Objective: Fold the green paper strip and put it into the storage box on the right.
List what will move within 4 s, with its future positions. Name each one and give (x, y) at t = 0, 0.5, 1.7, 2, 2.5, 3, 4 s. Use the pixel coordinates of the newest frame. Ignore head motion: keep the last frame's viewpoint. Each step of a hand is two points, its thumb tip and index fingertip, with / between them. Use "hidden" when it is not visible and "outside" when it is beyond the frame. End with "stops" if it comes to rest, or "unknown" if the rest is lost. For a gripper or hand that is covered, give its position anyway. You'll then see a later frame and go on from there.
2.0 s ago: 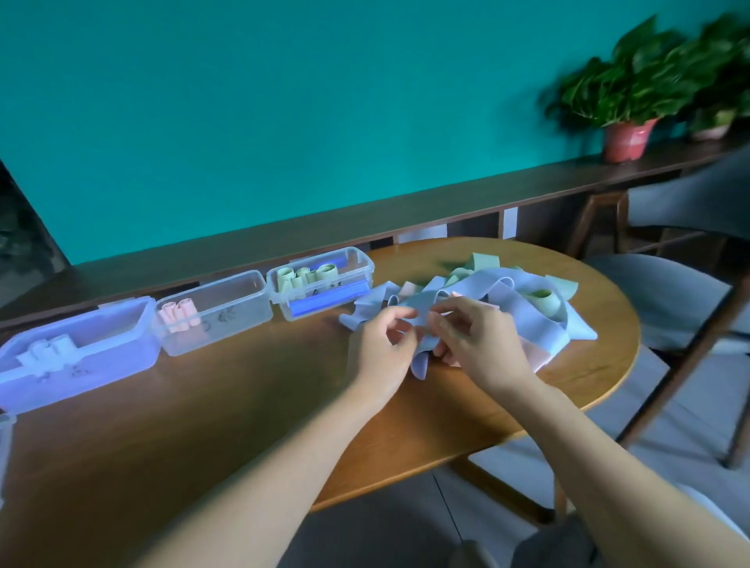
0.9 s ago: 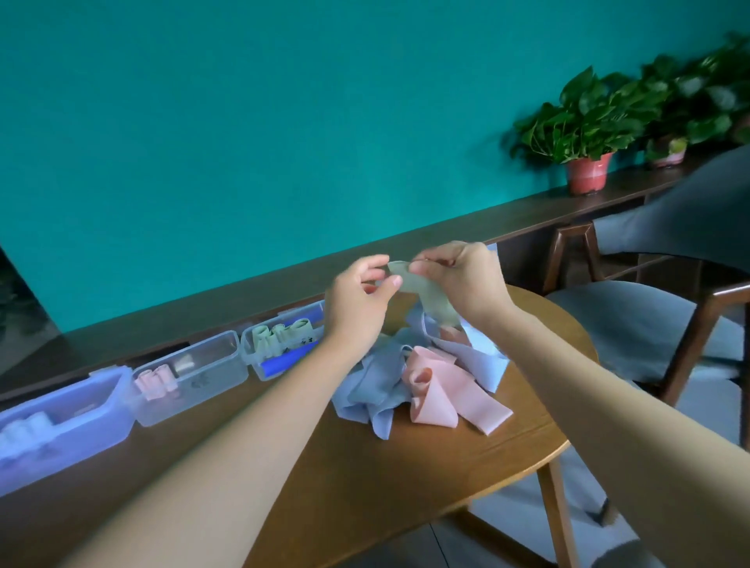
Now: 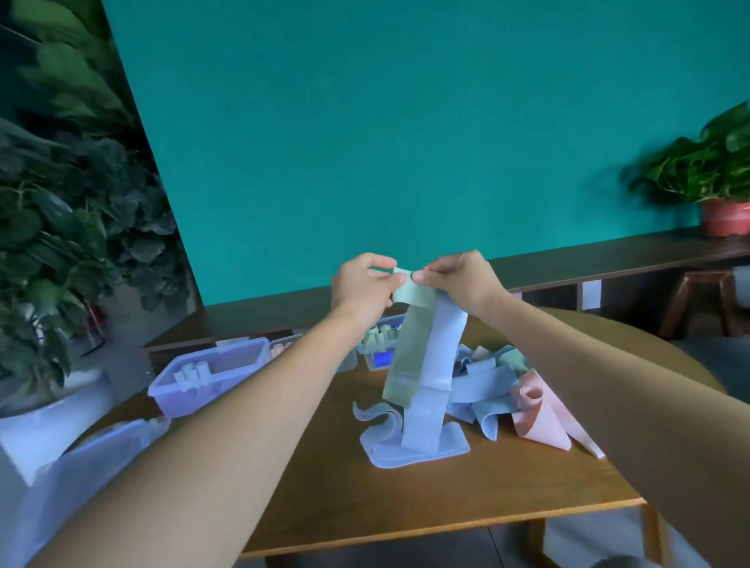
green strip marked 30 LB: (409, 342) (419, 318) (298, 490) (307, 507) (313, 467) (307, 465) (291, 464)
light blue strip: (429, 396) (445, 436) (445, 436) (445, 436) (451, 395) (430, 432) (430, 432)
left hand: (401, 274)/(396, 264) (404, 238)/(404, 224) (259, 384)/(264, 388) (264, 400)/(271, 407) (290, 380)/(296, 380) (288, 416)/(290, 405) (299, 544)/(295, 523)
right hand: (413, 276)/(419, 278) (430, 262)/(430, 273) (303, 401)/(295, 413) (308, 441)/(315, 441) (359, 384)/(367, 384) (294, 454)/(309, 432) (319, 530)/(319, 517)

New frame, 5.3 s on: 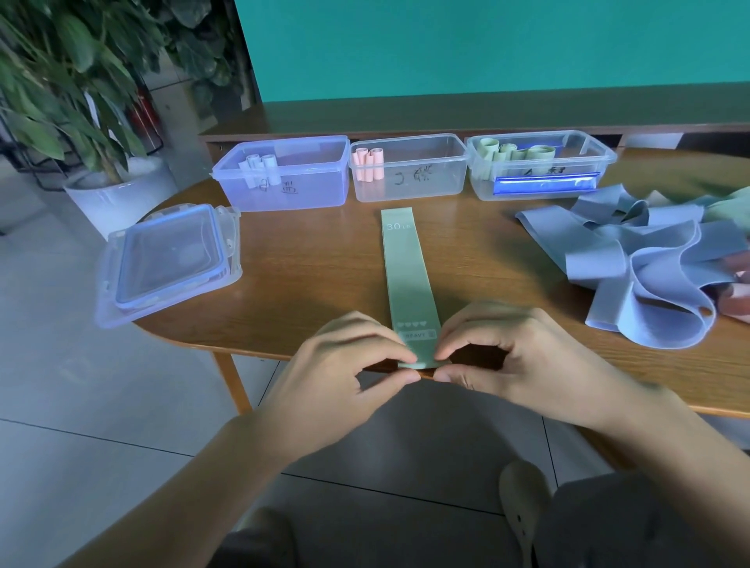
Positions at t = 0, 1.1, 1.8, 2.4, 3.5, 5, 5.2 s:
green strip marked 30 LB: (408, 285) (409, 284) (407, 281) (407, 278) (406, 274) (404, 263) (404, 262)
left hand: (413, 372)/(408, 352) (410, 350)/(400, 342) (416, 357)/(411, 354) (410, 336)/(407, 344) (410, 336)/(410, 335) (405, 309)/(406, 310) (408, 311)/(407, 296)
right hand: (441, 378)/(436, 361) (431, 353)/(453, 338) (435, 359)/(430, 355) (430, 342)/(440, 345) (433, 337)/(428, 338) (425, 322)/(420, 311) (425, 317)/(419, 309)

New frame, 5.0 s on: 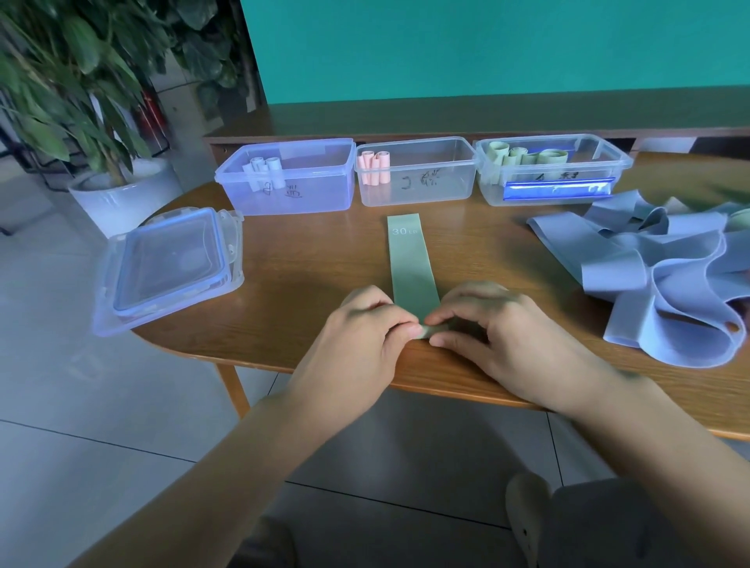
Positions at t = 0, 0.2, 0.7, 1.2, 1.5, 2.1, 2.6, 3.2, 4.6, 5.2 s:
green strip marked 30 LB: (411, 273) (411, 271) (411, 268) (410, 260) (409, 258) (409, 260) (408, 254) (407, 249) (406, 235) (406, 230)
left hand: (412, 321)/(413, 321) (416, 323)/(414, 307) (418, 316)/(417, 314) (422, 308)/(415, 305) (419, 308)/(416, 301) (405, 293)/(411, 287) (410, 287)/(411, 279) (402, 274)/(406, 263) (400, 246)/(403, 238) (399, 238)/(400, 229)
right hand: (433, 335)/(428, 323) (433, 329)/(427, 321) (434, 317)/(427, 313) (433, 307)/(422, 304) (435, 307)/(423, 301) (437, 293)/(425, 286) (434, 287)/(420, 282) (431, 275)/(416, 267) (420, 256)/(409, 246) (421, 248)/(413, 231)

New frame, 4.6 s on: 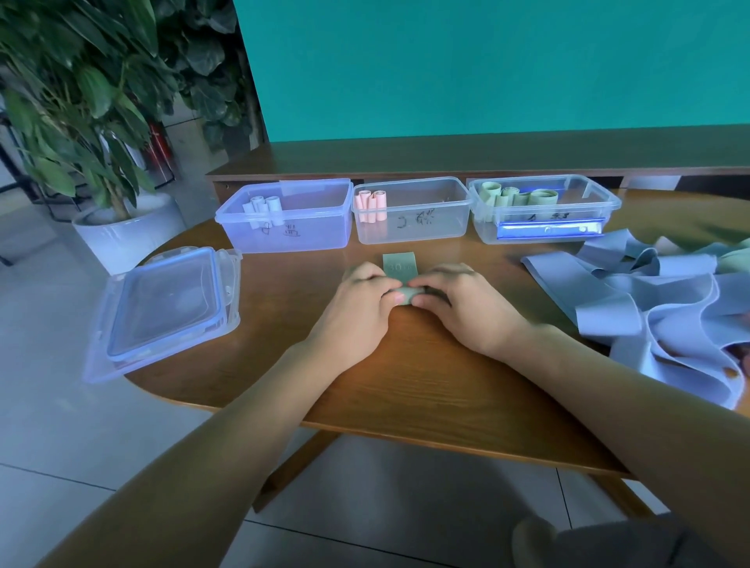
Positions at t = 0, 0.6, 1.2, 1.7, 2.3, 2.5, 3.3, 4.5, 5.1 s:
green strip marked 30 LB: (402, 276) (402, 271) (399, 268) (401, 267) (398, 256) (396, 253) (396, 251) (594, 165) (577, 190)
left hand: (396, 287)/(399, 279) (395, 278)/(396, 269) (392, 274)/(392, 260) (388, 253)/(396, 252) (390, 251)/(393, 236) (390, 256)/(393, 240) (399, 258)/(397, 231) (572, 177)/(556, 163) (543, 205)/(530, 193)
right hand: (416, 297)/(405, 286) (417, 288)/(409, 271) (418, 269)/(409, 260) (411, 254)/(400, 256) (410, 252)/(406, 240) (409, 244)/(405, 239) (409, 248)/(403, 246) (610, 151)/(613, 153) (578, 177)/(581, 174)

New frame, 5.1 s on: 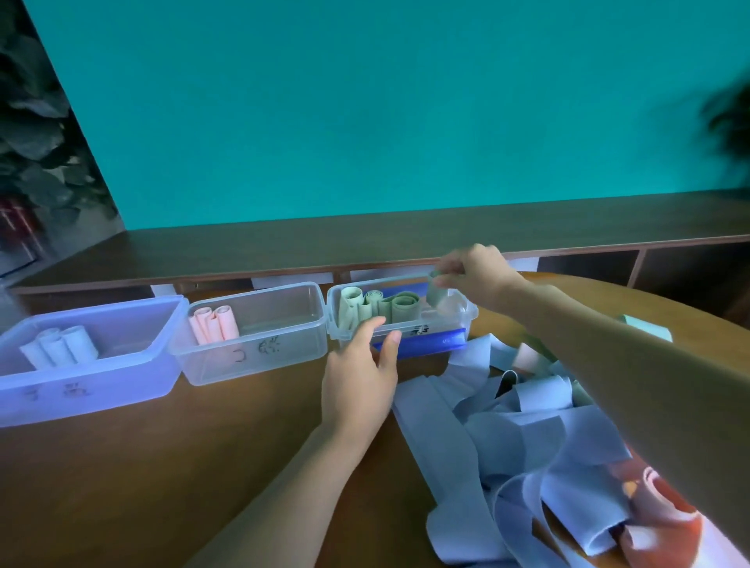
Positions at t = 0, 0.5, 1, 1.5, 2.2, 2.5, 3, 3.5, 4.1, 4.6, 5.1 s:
right hand: (435, 280)/(439, 275) (419, 283)/(425, 276) (427, 286)/(437, 279) (430, 291)/(437, 284) (421, 293)/(429, 277) (414, 287)/(437, 276) (418, 287)/(426, 281) (441, 293)/(423, 287) (427, 284)/(433, 283) (425, 290)/(430, 286) (420, 296)/(428, 290)

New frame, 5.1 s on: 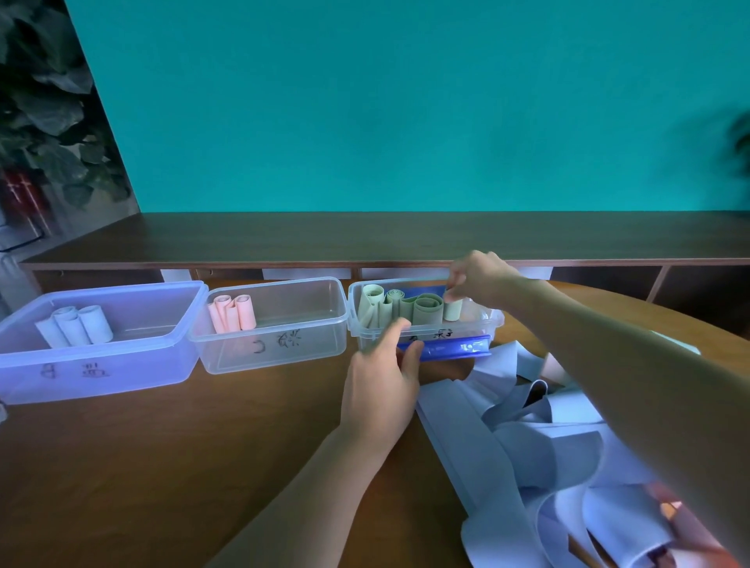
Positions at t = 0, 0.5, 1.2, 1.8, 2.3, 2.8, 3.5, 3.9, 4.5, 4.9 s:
green strip with white logo: (428, 310) (428, 310) (428, 310) (426, 311) (419, 275) (296, 316) outside hidden hidden hidden
left hand: (422, 340)/(406, 311) (421, 342)/(403, 308) (420, 341)/(403, 307) (405, 340)/(392, 315) (386, 331)/(379, 308) (240, 261)/(176, 182) (34, 556)/(32, 536) outside unknown
right hand: (444, 298)/(453, 292) (446, 296)/(455, 283) (448, 288)/(452, 281) (418, 312)/(413, 298) (419, 260)/(413, 247) (247, 172)/(263, 145) outside/(228, 527) outside unknown

